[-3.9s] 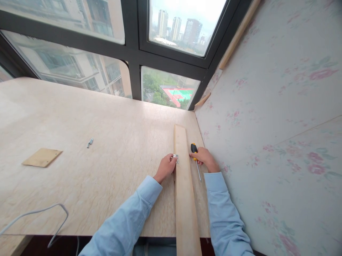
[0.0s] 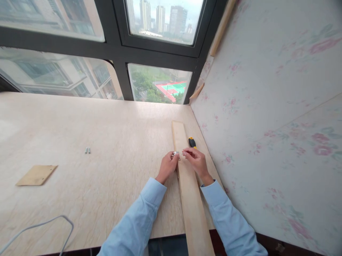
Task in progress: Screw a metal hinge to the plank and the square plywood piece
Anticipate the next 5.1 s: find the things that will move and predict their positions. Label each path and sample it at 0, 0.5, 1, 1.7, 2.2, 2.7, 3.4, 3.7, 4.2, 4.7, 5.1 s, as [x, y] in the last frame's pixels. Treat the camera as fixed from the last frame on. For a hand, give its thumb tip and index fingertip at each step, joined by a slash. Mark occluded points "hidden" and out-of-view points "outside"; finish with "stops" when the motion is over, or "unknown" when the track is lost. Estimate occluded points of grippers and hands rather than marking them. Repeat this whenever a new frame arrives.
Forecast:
yellow and black screwdriver: [194, 147] [194, 147] [194, 147] [195, 150] [203, 144] [210, 143] [204, 148] [204, 148] [202, 150] [193, 144] [194, 144]
small silver screw: [182, 151] [179, 157] stops
right hand: [184, 153]/[183, 151] [183, 157]/[180, 156] [183, 159]/[177, 156] [194, 149]/[195, 148] [207, 142]/[204, 140] [212, 144]/[211, 137] [206, 150]/[206, 142] [204, 150]/[205, 142] [203, 152]/[204, 144] [186, 149]/[192, 144] [194, 145]/[194, 126]

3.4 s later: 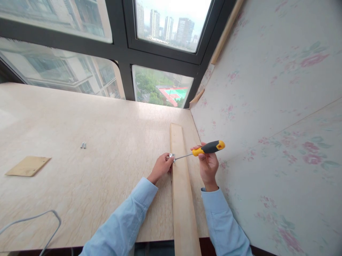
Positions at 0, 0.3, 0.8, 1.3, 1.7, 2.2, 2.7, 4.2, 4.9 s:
yellow and black screwdriver: [200, 151] [199, 151] [197, 153] [188, 146] stops
right hand: [201, 153]/[201, 145] [199, 153]/[201, 145] [198, 155]/[200, 147] [182, 150]/[187, 146] [189, 147]/[191, 128] [185, 150]/[189, 126] [183, 154]/[187, 127] [181, 152]/[185, 128] [181, 154]/[184, 137]

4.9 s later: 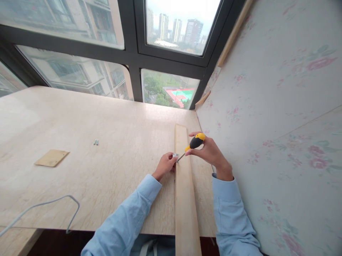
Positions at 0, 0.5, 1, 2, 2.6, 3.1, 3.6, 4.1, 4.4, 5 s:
right hand: [185, 153]/[188, 137] [184, 156]/[185, 135] [193, 155]/[187, 138] [194, 158]/[192, 129] [194, 156]/[192, 129] [192, 156]/[192, 128] [188, 153]/[195, 125] [187, 153]/[199, 122] [192, 154]/[194, 126] [191, 152]/[195, 124]

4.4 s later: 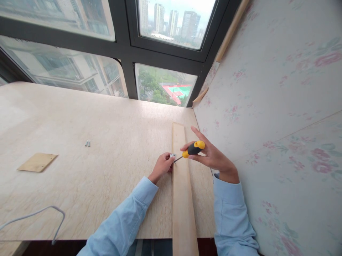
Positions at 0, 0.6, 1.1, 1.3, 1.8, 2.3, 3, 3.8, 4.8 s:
yellow and black screwdriver: [188, 152] [187, 150] [187, 152] [188, 148] [188, 147] [188, 149] [188, 148] [198, 144] [197, 159]
right hand: [189, 156]/[192, 126] [188, 154]/[193, 125] [188, 156]/[187, 131] [184, 153]/[189, 130] [183, 152]/[190, 126] [186, 156]/[189, 129] [183, 153]/[187, 129] [192, 144]/[199, 141] [189, 153]/[195, 156]

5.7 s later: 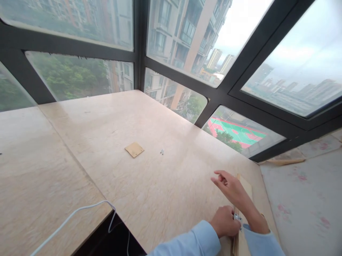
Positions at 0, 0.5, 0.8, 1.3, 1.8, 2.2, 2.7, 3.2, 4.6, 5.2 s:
small metal hinge: [237, 217] [237, 217] [238, 217] [238, 218] [242, 222] [244, 228] [241, 227] [241, 228] [243, 221] [242, 220]
square plywood piece: [135, 149] [135, 149] [135, 149] [135, 149] [135, 149] [135, 149] [135, 149] [135, 151] [214, 191] [222, 198]
right hand: [214, 178]/[214, 175] [193, 188]/[191, 184] [217, 210]/[212, 207] outside/[238, 243] outside/[240, 254] outside/[243, 250] [237, 227]/[234, 215] [236, 224]/[235, 215] [241, 230]/[239, 216] [238, 232]/[237, 216]

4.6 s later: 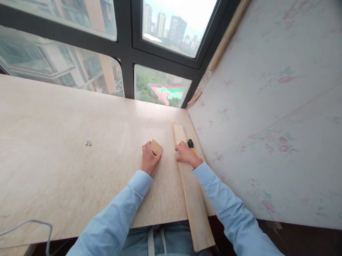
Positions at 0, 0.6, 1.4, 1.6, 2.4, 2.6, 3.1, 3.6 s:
square plywood piece: [156, 147] [163, 148] [172, 154] stops
left hand: [160, 153]/[153, 142] [168, 151]/[159, 144] [170, 156]/[171, 151] [170, 156]/[170, 151] [176, 152]/[172, 148] [179, 151]/[172, 148] stops

